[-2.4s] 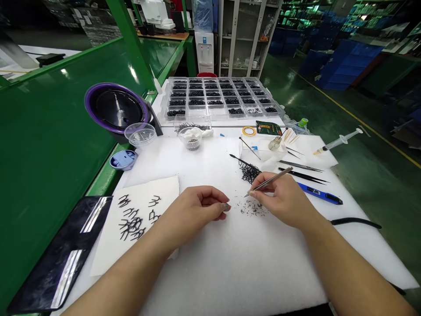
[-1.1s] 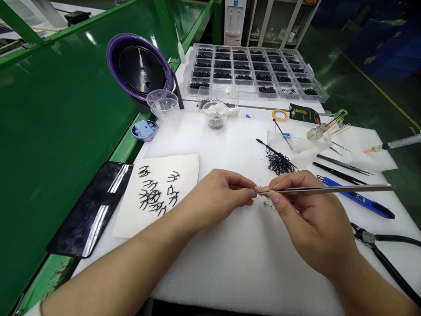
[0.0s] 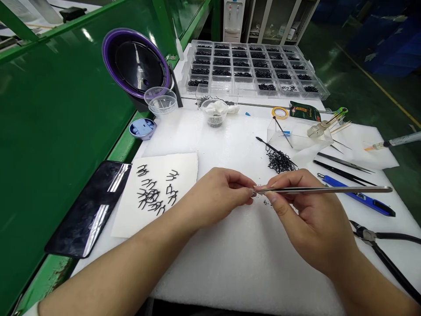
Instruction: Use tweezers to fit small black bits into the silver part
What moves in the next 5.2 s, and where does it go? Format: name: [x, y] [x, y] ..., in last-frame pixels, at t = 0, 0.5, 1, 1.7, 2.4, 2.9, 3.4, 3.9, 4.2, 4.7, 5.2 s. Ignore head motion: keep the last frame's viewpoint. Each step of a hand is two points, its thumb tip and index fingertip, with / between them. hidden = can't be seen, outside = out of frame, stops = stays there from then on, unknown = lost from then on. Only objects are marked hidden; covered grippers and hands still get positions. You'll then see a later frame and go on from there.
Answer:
long silver tweezers: [324, 190] [324, 190] [322, 190] [318, 178] [364, 277] [355, 271] [356, 271] [353, 270] [365, 269] [349, 268] [342, 261]
small silver part with stem: [254, 193] [254, 192] [254, 192] [252, 191] [259, 208] [259, 211] [259, 211] [259, 211] [263, 212] [264, 215] [264, 216]
left hand: [257, 193]/[260, 192] [257, 193]/[260, 193] [256, 193]/[259, 192] [256, 190]/[257, 189] [264, 220]/[262, 208] [265, 223]/[259, 211] [266, 223]/[260, 211] [264, 221]/[258, 211] [270, 221]/[264, 212] [268, 222]/[260, 219] [268, 221]/[260, 219]
right hand: [267, 195]/[270, 192] [267, 195]/[269, 192] [268, 194]/[270, 192] [276, 186]/[278, 183] [310, 255]/[312, 248] [304, 252]/[305, 247] [305, 251]/[304, 247] [304, 249]/[302, 246] [307, 250]/[307, 245] [289, 242]/[298, 236] [286, 238]/[292, 232]

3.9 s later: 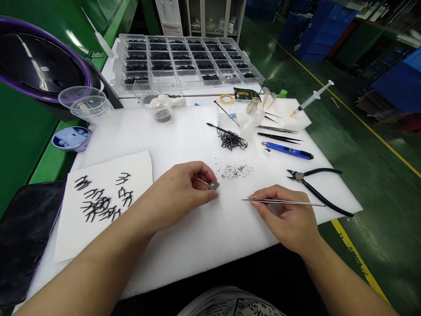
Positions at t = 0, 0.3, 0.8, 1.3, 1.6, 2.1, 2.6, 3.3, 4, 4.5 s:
long silver tweezers: [284, 202] [287, 197] [274, 199] [271, 196] [271, 197] [264, 206] [260, 210] [272, 202] [325, 166] [264, 145]
right hand: [254, 202]/[252, 201] [254, 201]/[253, 197] [238, 199]/[240, 191] [235, 197]/[237, 190] [235, 196]/[236, 189] [234, 197]/[232, 189] [232, 197]/[230, 195] [236, 196]/[238, 190] [297, 157]/[282, 157] [267, 152]/[266, 157]

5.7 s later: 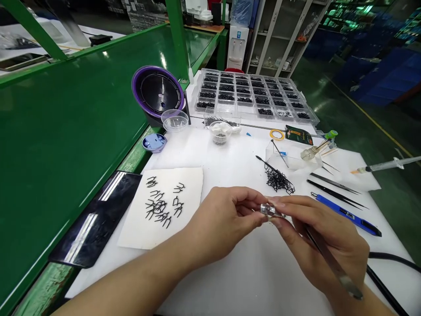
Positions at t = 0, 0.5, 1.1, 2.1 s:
long silver tweezers: [320, 246] [311, 242] [314, 231] [315, 233]
left hand: [270, 216]/[273, 210] [264, 215]/[274, 207] [265, 213]/[267, 206] [263, 212]/[266, 205]
right hand: [276, 222]/[275, 209] [271, 220]/[269, 212] [270, 214]/[272, 203] [270, 214]/[271, 203]

